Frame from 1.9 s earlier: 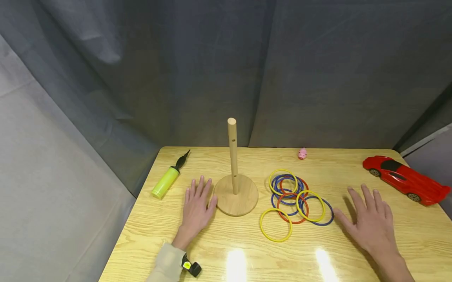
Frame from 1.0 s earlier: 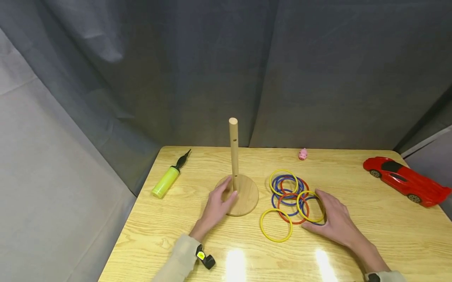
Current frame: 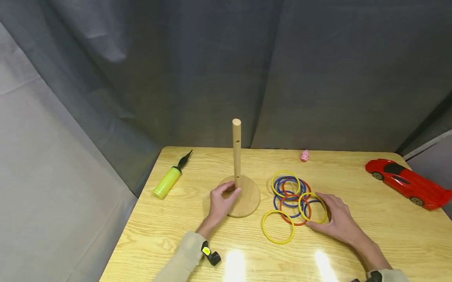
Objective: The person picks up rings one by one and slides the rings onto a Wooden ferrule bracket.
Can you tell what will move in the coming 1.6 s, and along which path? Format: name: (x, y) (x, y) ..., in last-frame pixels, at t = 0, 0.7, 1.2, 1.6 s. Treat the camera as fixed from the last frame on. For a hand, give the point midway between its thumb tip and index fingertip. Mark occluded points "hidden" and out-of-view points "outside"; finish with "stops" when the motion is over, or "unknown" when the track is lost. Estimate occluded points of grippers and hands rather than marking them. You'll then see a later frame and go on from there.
yellow plastic ring: (313, 208) (311, 180) (291, 150) (276, 129)
right hand: (315, 206) (313, 181) (293, 151) (280, 131)

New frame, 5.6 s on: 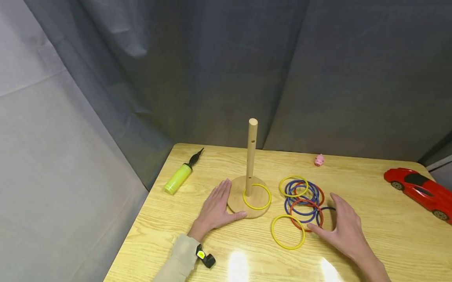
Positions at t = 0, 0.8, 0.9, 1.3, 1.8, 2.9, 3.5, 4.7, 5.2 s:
blue plastic ring: (332, 222) (332, 222) (336, 220) (336, 221) (341, 217) (343, 215) (334, 207) (294, 146) (273, 132)
right hand: (323, 206) (338, 217) (337, 217) (337, 217) (343, 216) (344, 214) (334, 205) (295, 148) (275, 135)

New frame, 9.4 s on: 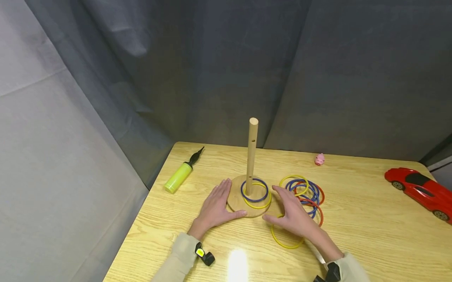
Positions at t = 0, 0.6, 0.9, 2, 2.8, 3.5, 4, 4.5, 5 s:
yellow plastic ring: (288, 231) (288, 231) (288, 231) (288, 230) (288, 228) (290, 210) (293, 185) (286, 158) (272, 139)
right hand: (273, 199) (284, 215) (289, 222) (290, 227) (292, 224) (294, 208) (298, 184) (291, 158) (278, 139)

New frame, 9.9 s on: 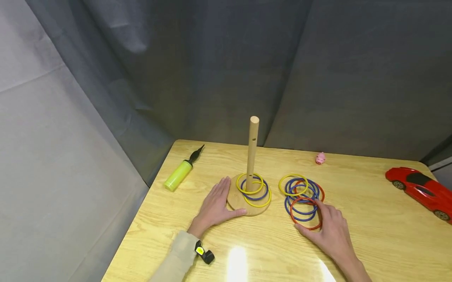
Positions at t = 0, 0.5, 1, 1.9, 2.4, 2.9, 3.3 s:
red plastic ring: (307, 214) (307, 215) (308, 216) (317, 204) (307, 184) (295, 150) (285, 133)
right hand: (309, 212) (311, 213) (311, 214) (320, 202) (310, 183) (299, 151) (289, 134)

